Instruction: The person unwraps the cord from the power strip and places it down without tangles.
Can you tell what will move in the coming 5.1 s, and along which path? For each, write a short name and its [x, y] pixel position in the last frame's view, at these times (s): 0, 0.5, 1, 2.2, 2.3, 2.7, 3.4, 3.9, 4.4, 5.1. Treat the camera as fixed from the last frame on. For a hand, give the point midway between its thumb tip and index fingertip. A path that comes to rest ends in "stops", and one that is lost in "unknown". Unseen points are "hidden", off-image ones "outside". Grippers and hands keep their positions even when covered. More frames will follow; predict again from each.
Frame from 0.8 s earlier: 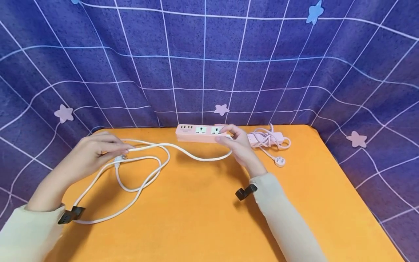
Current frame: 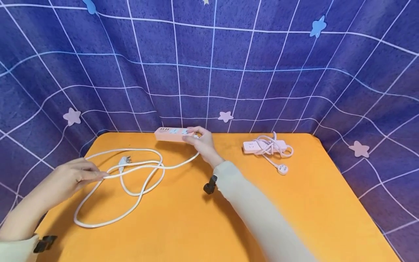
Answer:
pink power strip with white cord: [175, 135] [167, 141] [162, 141] [152, 142] stops
left hand: [98, 178] [103, 199] [105, 203] [112, 194] [115, 187] [132, 165] [167, 143] [188, 144] [208, 149] [213, 154]
right hand: [181, 135] [171, 140] [167, 142] [176, 133] [183, 129] [233, 121] [279, 131] [285, 138] [281, 142] [277, 147]

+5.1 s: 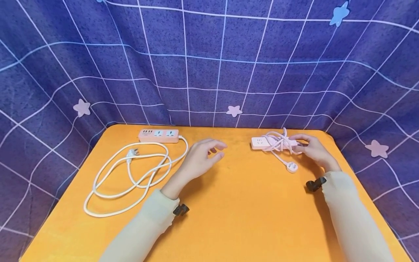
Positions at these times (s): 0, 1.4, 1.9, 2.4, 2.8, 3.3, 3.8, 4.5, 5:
light pink power strip with lilac cord: [274, 143] [273, 143] [273, 143] [274, 143] [274, 142] [273, 142] [268, 132] [249, 121] [237, 124]
left hand: [221, 150] [232, 157] [262, 160] [276, 161] [278, 163] [273, 163] [255, 155] [232, 143] [219, 145]
right hand: [287, 144] [284, 146] [284, 146] [284, 146] [284, 145] [284, 143] [281, 137] [264, 128] [253, 132]

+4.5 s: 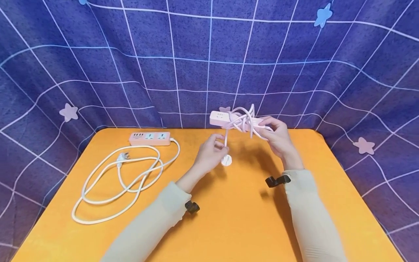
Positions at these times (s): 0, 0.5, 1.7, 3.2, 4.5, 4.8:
light pink power strip with lilac cord: [238, 122] [226, 126] [227, 128] [222, 134] [230, 127] [231, 127]
left hand: [223, 144] [210, 146] [204, 147] [190, 136] [191, 138] [192, 145]
right hand: [254, 129] [243, 133] [245, 136] [239, 137] [246, 135] [247, 134]

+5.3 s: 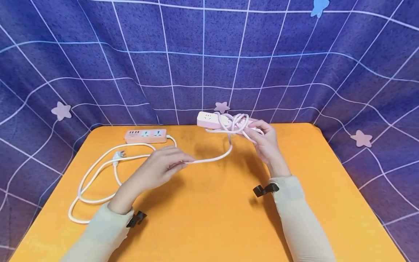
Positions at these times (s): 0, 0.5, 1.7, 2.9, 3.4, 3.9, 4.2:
left hand: [186, 163] [185, 185] [208, 164] [220, 168] [216, 160] [206, 149] [201, 143]

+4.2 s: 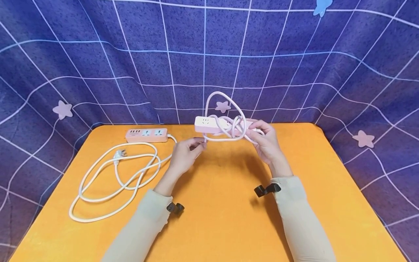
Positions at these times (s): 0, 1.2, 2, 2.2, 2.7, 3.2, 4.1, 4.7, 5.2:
light pink power strip with lilac cord: [225, 127] [230, 123] [233, 121] stops
left hand: [202, 143] [190, 124] [194, 121] [192, 116] [188, 123] [187, 133] [162, 140] [161, 160] [175, 150]
right hand: [244, 131] [248, 129] [251, 127] stops

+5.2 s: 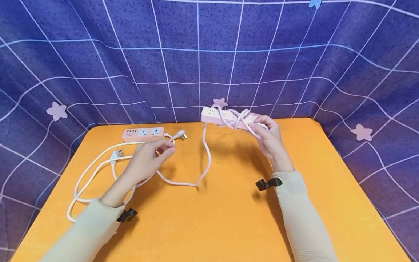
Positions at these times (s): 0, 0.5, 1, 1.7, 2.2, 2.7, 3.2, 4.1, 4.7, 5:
left hand: [171, 149] [205, 154] [208, 155] [211, 157] [211, 153] [202, 142] [194, 128] [205, 143] [208, 193] [210, 214]
right hand: [248, 124] [249, 124] [251, 123] stops

